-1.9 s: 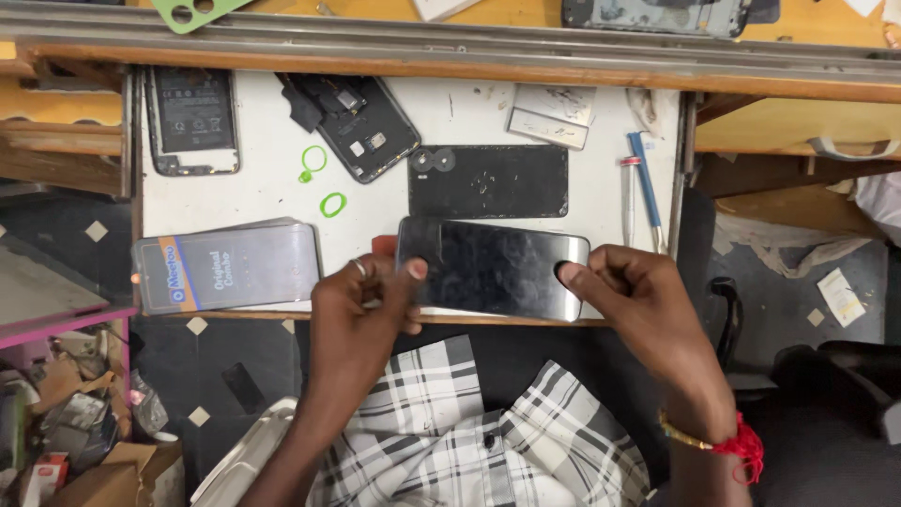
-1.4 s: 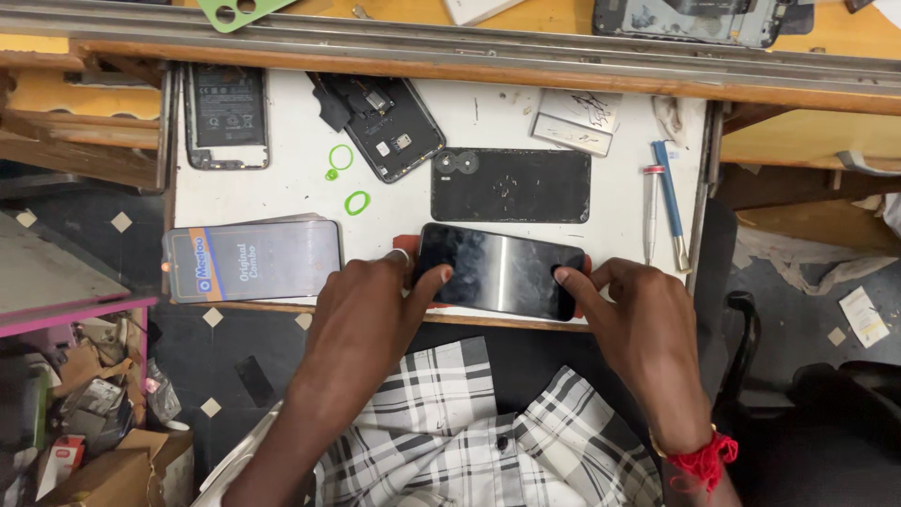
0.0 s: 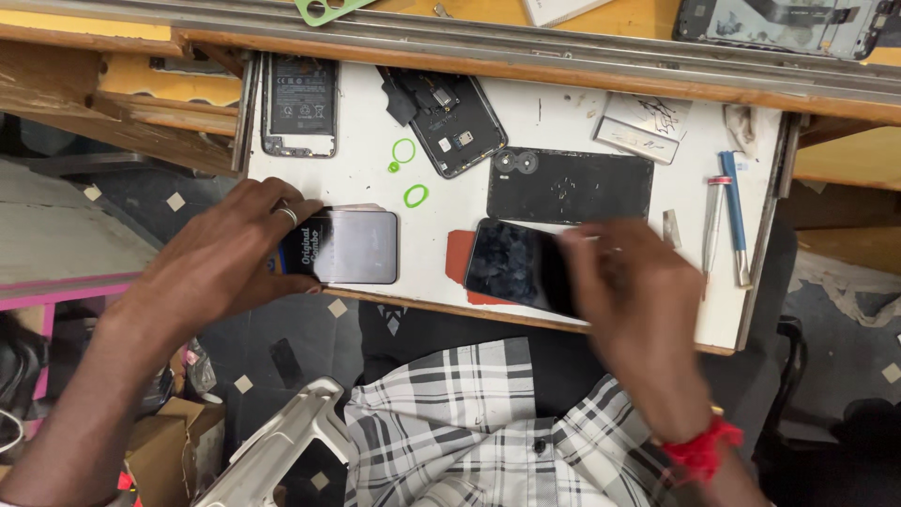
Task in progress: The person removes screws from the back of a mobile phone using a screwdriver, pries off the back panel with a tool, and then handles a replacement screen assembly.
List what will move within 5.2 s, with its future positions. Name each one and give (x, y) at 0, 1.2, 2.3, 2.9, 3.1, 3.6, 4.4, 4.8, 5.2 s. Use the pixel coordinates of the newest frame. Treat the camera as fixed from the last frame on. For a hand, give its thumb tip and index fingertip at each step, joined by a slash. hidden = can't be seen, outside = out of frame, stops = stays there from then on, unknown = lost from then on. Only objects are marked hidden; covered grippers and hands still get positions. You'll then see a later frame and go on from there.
phone with Meetoo Original Combo screen film: (328, 246) (323, 252) (611, 244) (641, 285) (640, 311) (651, 320) (634, 315) stops
left hand: (303, 290)/(321, 202) (309, 285)/(309, 218) (488, 206)/(615, 242) (556, 237)/(666, 254) (553, 250)/(663, 286) (556, 256)/(675, 306) (544, 259)/(661, 298) stops
right hand: (574, 235)/(582, 234) (372, 253)/(374, 224) (614, 332)/(624, 307) (711, 346)/(709, 329) (720, 341)/(722, 329) (681, 339)/(710, 337) (677, 336)/(700, 323) (684, 331)/(696, 316) (683, 329)/(689, 318)

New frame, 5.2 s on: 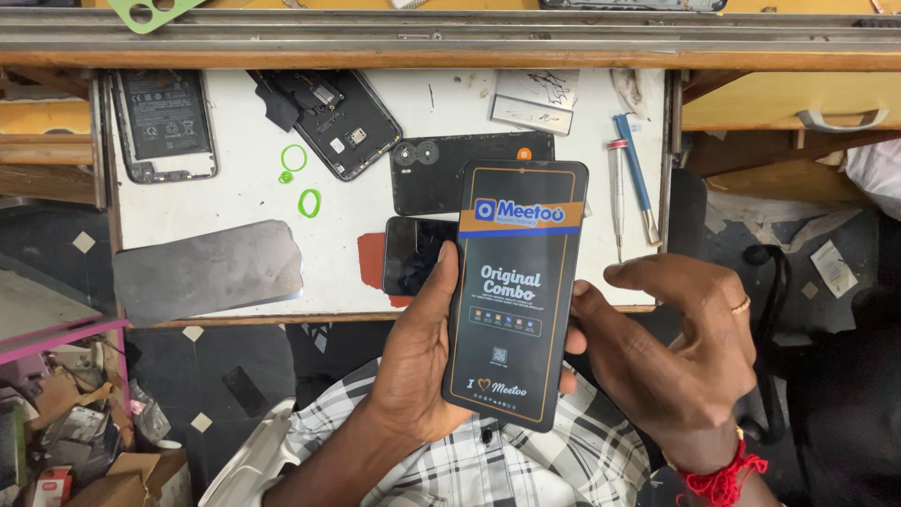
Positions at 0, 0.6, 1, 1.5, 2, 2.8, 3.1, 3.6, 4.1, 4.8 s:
phone with Meetoo Original Combo screen film: (515, 293) (518, 259) (536, 261) (535, 252) (536, 254) (533, 247) (532, 247) (534, 240) (534, 242) (536, 250)
left hand: (435, 246)/(554, 268) (442, 235)/(549, 239) (457, 237)/(560, 236) (460, 225)/(559, 223) (462, 228)/(561, 224) (461, 224)/(562, 220) (460, 223)/(558, 216) (463, 221)/(564, 213) (463, 221)/(561, 208) (462, 230)/(560, 223)
right hand: (580, 299)/(577, 288) (534, 412)/(542, 334) (624, 354)/(653, 252) (542, 387)/(548, 304) (570, 386)/(591, 297) (486, 457)/(493, 365) (510, 432)/(520, 353) (481, 444)/(492, 359) (516, 387)/(535, 324) (517, 383)/(538, 310)

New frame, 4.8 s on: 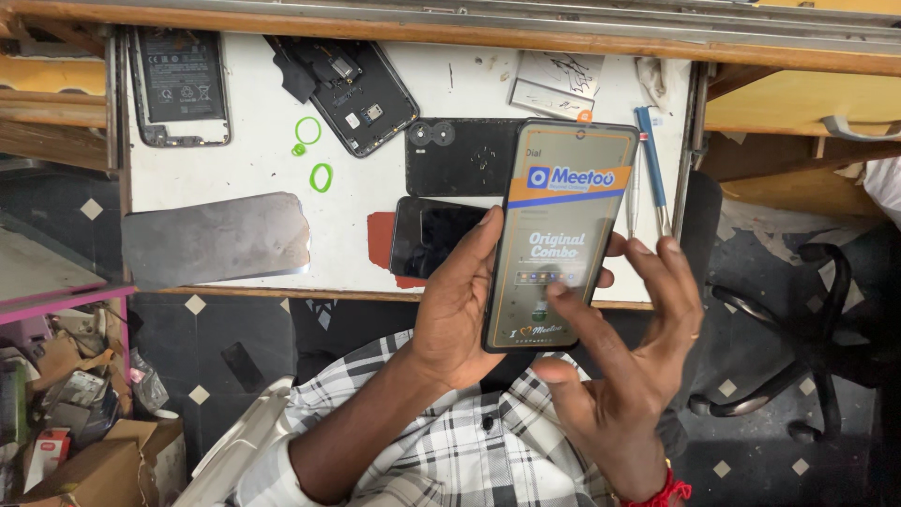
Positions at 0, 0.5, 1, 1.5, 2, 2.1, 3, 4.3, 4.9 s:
phone with Meetoo Original Combo screen film: (558, 237) (541, 224) (541, 221) (650, 218) (860, 278) (886, 286) outside hidden hidden
left hand: (484, 213)/(584, 211) (467, 196)/(573, 187) (466, 193)/(572, 184) (589, 181)/(680, 185) (828, 247)/(873, 284) (863, 260)/outside outside (410, 276)/(393, 254) (467, 255)/(469, 171)
right hand: (535, 368)/(557, 298) (546, 392)/(560, 336) (519, 410)/(532, 336) (677, 393)/(635, 362) (621, 377)/(593, 381) (621, 378)/(591, 387) (597, 373)/(581, 379) (505, 298)/(523, 199) (494, 280)/(497, 173)

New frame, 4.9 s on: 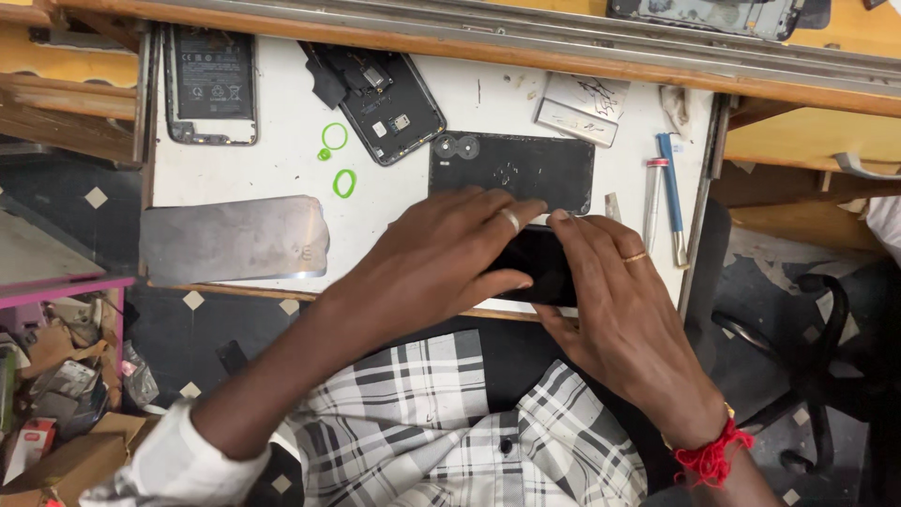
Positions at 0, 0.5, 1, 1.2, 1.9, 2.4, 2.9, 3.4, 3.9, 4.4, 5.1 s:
black smartphone with blue-grey frame: (504, 262) (482, 210) (482, 210) (505, 238) (516, 229) (509, 226) (495, 228) (513, 255) (550, 316) (530, 302) (530, 317)
small thin metal pry blade: (612, 208) (612, 208) (621, 232) (630, 258) (606, 303) (600, 292) (584, 285) (600, 297) (638, 291) (605, 295) (607, 286)
left hand: (528, 284)/(534, 205) (506, 215)/(510, 167) (463, 176)/(498, 166) (489, 199)/(514, 215) (533, 202)/(542, 200) (549, 218)/(551, 204) (545, 234)/(544, 229) (550, 244)/(539, 219) (585, 321)/(596, 283) (584, 315)/(586, 307) (594, 335)/(572, 307)
right hand: (543, 306)/(561, 208) (646, 227)/(650, 188) (617, 239)/(634, 219) (632, 257)/(641, 240) (636, 313)/(647, 291) (619, 299)/(637, 298) (594, 296)/(612, 293) (620, 303)/(633, 290) (662, 304)/(679, 280) (627, 303)/(647, 297) (623, 293)/(640, 298)

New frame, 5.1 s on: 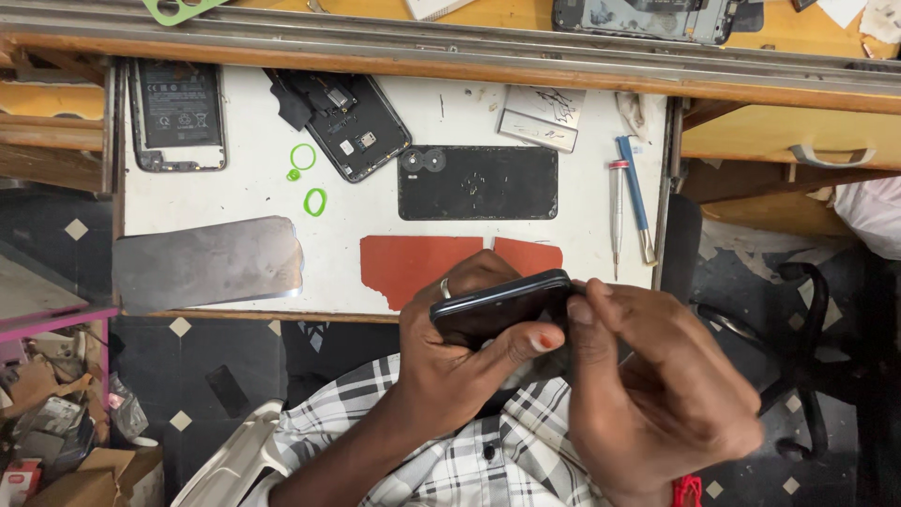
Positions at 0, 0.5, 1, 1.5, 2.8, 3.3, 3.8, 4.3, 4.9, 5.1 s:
black smartphone with blue-grey frame: (507, 321) (523, 330) (539, 328) (470, 340) (507, 332) (500, 332) (482, 339) (478, 327) (485, 335) (489, 337)
small thin metal pry blade: (579, 287) (598, 312) (618, 300) (575, 335) (599, 307) (566, 318) (563, 335) (553, 330) (565, 320) (563, 309)
left hand: (557, 338)/(538, 311) (565, 342)/(565, 320) (583, 329)/(568, 313) (471, 268)/(470, 262) (534, 333)/(536, 311) (528, 338)/(531, 317) (539, 360)/(525, 334) (521, 347)/(515, 320) (539, 354)/(531, 323) (536, 340)/(532, 322)
right hand: (583, 295)/(598, 300) (596, 313)/(617, 310) (623, 315)/(643, 308) (591, 342)/(600, 333) (598, 299)/(610, 286) (569, 329)/(591, 312) (558, 343)/(585, 342) (564, 361)/(568, 355) (573, 328)/(584, 329) (565, 314)/(576, 298)

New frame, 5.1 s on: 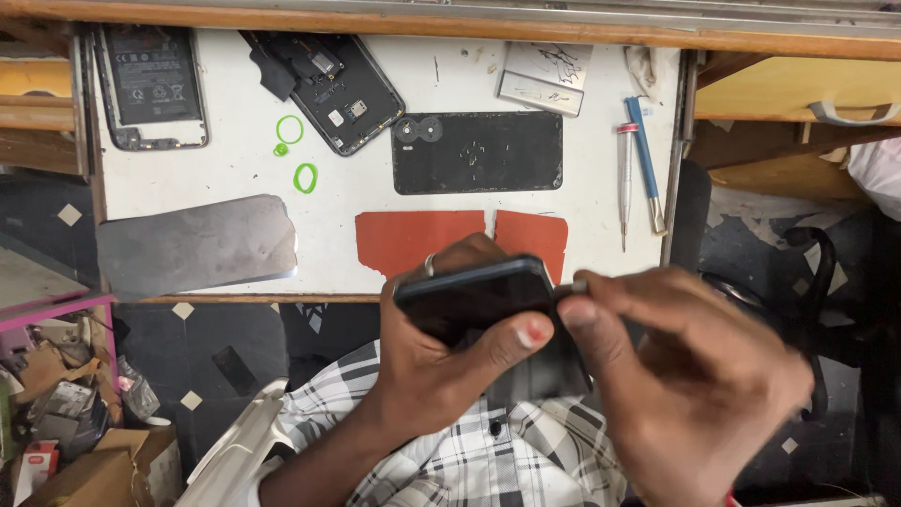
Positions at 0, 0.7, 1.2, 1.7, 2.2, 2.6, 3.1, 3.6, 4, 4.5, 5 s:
black smartphone with blue-grey frame: (490, 321) (503, 342) (483, 321) (483, 321) (480, 304) (474, 294) (480, 285) (477, 267) (519, 303) (567, 341) (440, 227)
small thin metal pry blade: (570, 289) (566, 286) (568, 297) (576, 303) (561, 324) (557, 323) (599, 308) (582, 320) (599, 295) (589, 295) (580, 295)
left hand: (541, 323)/(536, 303) (532, 320)/(525, 323) (541, 334)/(534, 308) (544, 345)/(533, 322) (493, 272)/(486, 255) (495, 268)/(491, 248) (477, 241)/(477, 223) (447, 202)/(470, 193) (549, 354)/(542, 317) (593, 364)/(589, 330) (379, 143)/(429, 158)
right hand: (573, 294)/(585, 277) (587, 301)/(591, 281) (572, 315)/(593, 293) (576, 306)/(591, 284) (572, 337)/(576, 318) (563, 337)/(578, 319) (611, 316)/(604, 304) (602, 328)/(592, 305) (610, 309)/(601, 290) (603, 299)/(594, 278) (601, 299)/(589, 287)

